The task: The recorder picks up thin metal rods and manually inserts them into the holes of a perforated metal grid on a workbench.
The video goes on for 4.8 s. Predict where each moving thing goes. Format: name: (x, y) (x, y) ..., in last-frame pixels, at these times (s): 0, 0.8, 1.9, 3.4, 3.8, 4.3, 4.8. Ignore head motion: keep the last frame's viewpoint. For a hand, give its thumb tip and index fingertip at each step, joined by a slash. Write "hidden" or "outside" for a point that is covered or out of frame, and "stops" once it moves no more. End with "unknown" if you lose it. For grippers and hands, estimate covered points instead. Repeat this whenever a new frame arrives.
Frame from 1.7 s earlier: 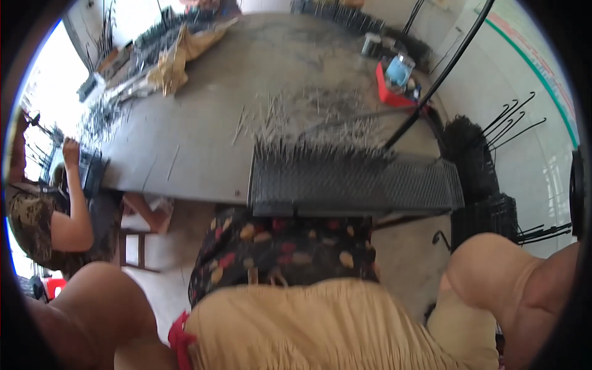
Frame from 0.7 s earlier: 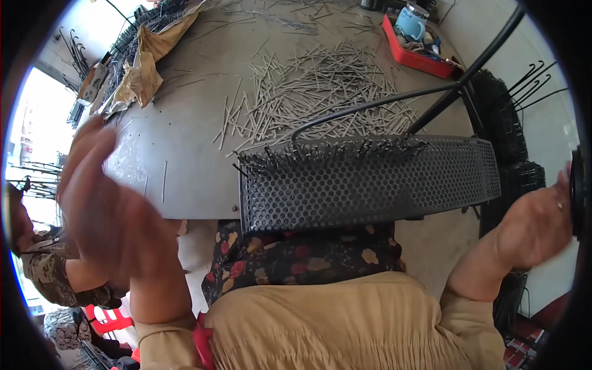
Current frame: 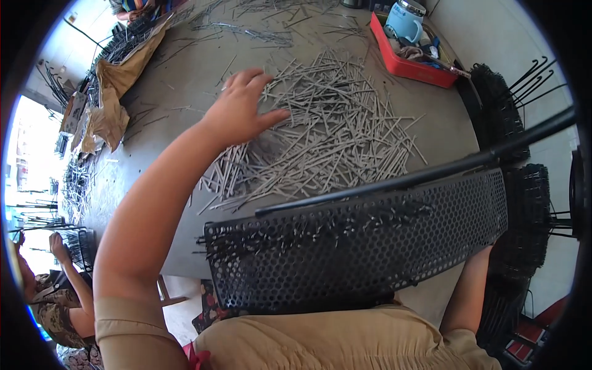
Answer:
bundle of thin metal rods: hidden hidden (244, 125) (279, 117) (246, 85) (206, 95) (205, 101)
left hand: (284, 115)/(270, 76) (349, 139)/(364, 118) (242, 80)/(227, 83) (284, 119)/(279, 112) (263, 87)/(258, 76) (217, 81)/(210, 77) (221, 89)/(206, 83)
right hand: (494, 215)/(489, 202) (463, 205)/(475, 191) unknown

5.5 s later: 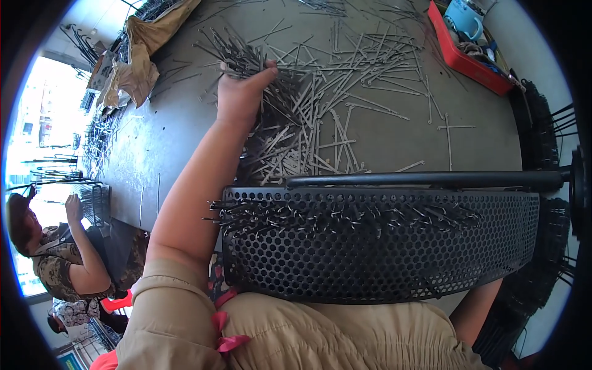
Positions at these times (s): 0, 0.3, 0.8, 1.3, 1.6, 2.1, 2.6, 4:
bundle of thin metal rods: (254, 74) (255, 72) (221, 50) (204, 59) (208, 60) (134, 137) (191, 338) (209, 297)
left hand: (269, 67)/(256, 52) (275, 70)/(266, 52) (224, 32)/(232, 30) (206, 35)/(214, 30) (212, 34)/(216, 34) (121, 101)/(125, 109) (180, 333)/(183, 326) (189, 273)/(190, 266)

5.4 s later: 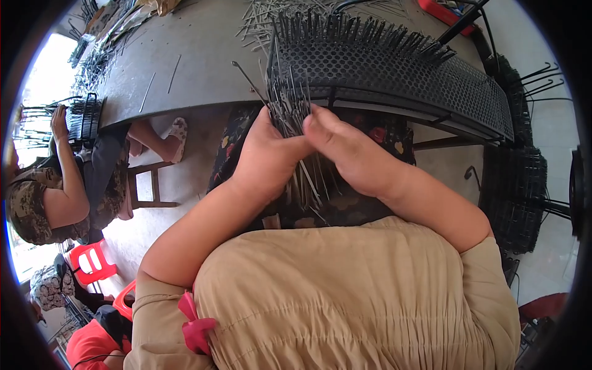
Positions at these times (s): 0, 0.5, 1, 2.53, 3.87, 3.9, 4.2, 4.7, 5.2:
bundle of thin metal rods: (296, 134) (304, 151) (315, 147) (272, 132) (296, 136) (298, 135) (300, 145) (311, 108) (307, 98)
thin metal rod: hidden hidden hidden hidden hidden hidden (415, 87) (394, 14) (387, 19)
left hand: (324, 132)/(308, 107) (326, 161)/(336, 135) (335, 167)/(344, 141) (282, 116)/(294, 114) (314, 127)/(314, 120) (315, 128)/(315, 121) (326, 181)/(328, 145) (338, 144)/(341, 132) (331, 120)/(329, 116)
right hand: (311, 110)/(287, 109) (285, 103)/(274, 84) (293, 102)/(266, 71) (296, 201)/(284, 190) (366, 178)/(350, 182) (368, 175)/(354, 178) (407, 93)/(404, 60) (389, 13)/outside (386, 16)/outside

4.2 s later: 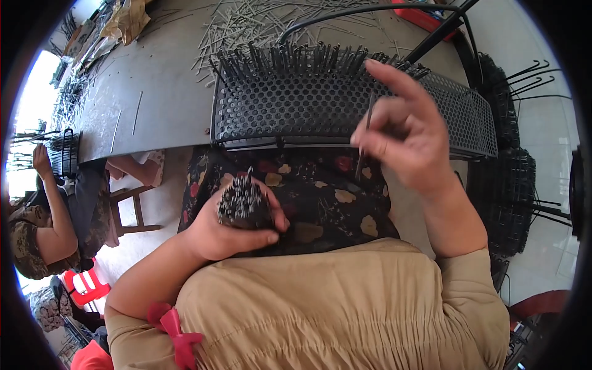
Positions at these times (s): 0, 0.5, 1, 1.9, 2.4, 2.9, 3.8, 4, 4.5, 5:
bundle of thin metal rods: (245, 203) (253, 165) (249, 152) (250, 146) (267, 147) (267, 144) (271, 146) (277, 155) (274, 147) (274, 147)
thin metal rod: (365, 134) (345, 36) (336, 44) (334, 62) (361, 42) (330, 62) hidden hidden hidden hidden
left hand: (274, 237)/(274, 200) (282, 202)/(286, 187) (275, 174)/(274, 168) (273, 172)/(275, 163) (289, 170)/(288, 164) (289, 169)/(289, 164) (292, 171)/(292, 168) (297, 175)/(296, 170) (294, 171)/(295, 166) (300, 172)/(298, 160)
right hand: (356, 141)/(351, 102) (339, 36)/(342, 14) (336, 39)/(336, 19) (334, 64)/(329, 45) (364, 41)/(380, 16) (336, 65)/(332, 53) (371, 45)/(368, 32) (362, 54)/(359, 39) (349, 68)/(343, 53) (307, 139)/(312, 113)

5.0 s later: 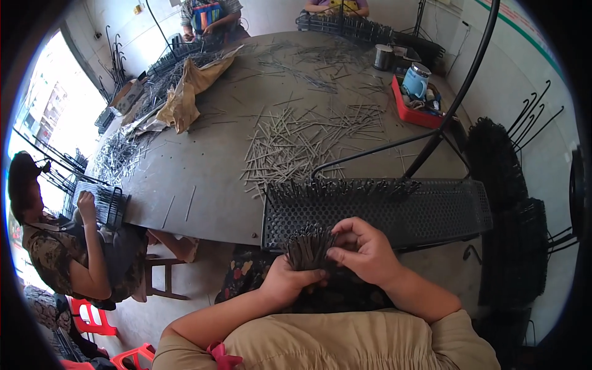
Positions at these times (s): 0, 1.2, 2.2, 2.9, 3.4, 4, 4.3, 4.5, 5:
bundle of thin metal rods: (307, 254) (302, 255) (303, 255) (305, 256) (303, 258) (309, 252) (315, 260) (322, 253) (312, 253)
thin metal rod: (328, 245) (386, 186) (365, 192) hidden hidden hidden hidden hidden hidden
left hand: (324, 273)/(324, 264) (317, 273)/(317, 268) (317, 274)/(316, 267) (318, 274)/(318, 266) (318, 277)/(317, 273) (321, 271)/(320, 263) (330, 282)/(331, 276) (334, 275)/(335, 267) (332, 275)/(330, 268)
right hand: (331, 250)/(334, 232) (401, 176)/(406, 171) (371, 183)/(369, 179) (462, 242)/(454, 185) (503, 283)/(520, 250) (445, 221)/(453, 192) (349, 259)/(354, 230) (349, 251)/(353, 229) (362, 237)/(364, 222)

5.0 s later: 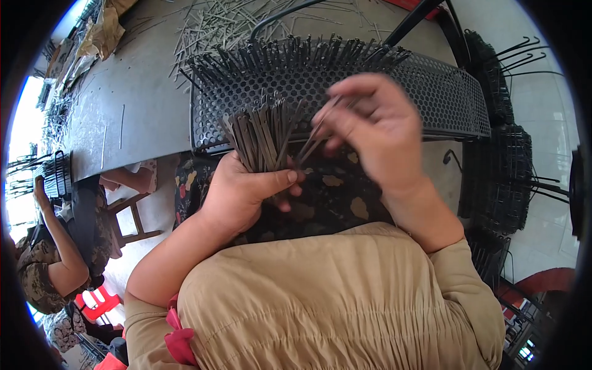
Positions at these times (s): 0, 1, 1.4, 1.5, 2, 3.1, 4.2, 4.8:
bundle of thin metal rods: (262, 143) (267, 146) (264, 148) (267, 147) (265, 147) (264, 148) (273, 143) (283, 136)
thin metal rod: (316, 132) (346, 51) (354, 46) (375, 46) (368, 45) hidden hidden hidden
thin metal rod: hidden hidden hidden hidden hidden (322, 132) (359, 57) hidden
left hand: (294, 173)/(291, 162) (291, 175)/(287, 166) (290, 176)/(286, 166) (292, 175)/(289, 167) (290, 175)/(286, 166) (299, 183)/(290, 166) (291, 163)/(292, 158) (305, 161)/(308, 149)
right hand: (333, 111)/(334, 89) (364, 45)/(358, 29) (367, 28)/(356, 14) (397, 31)/(391, 17) (371, 29)/(363, 13) (320, 120)/(325, 119) (371, 34)/(370, 25) (326, 119)/(326, 100)

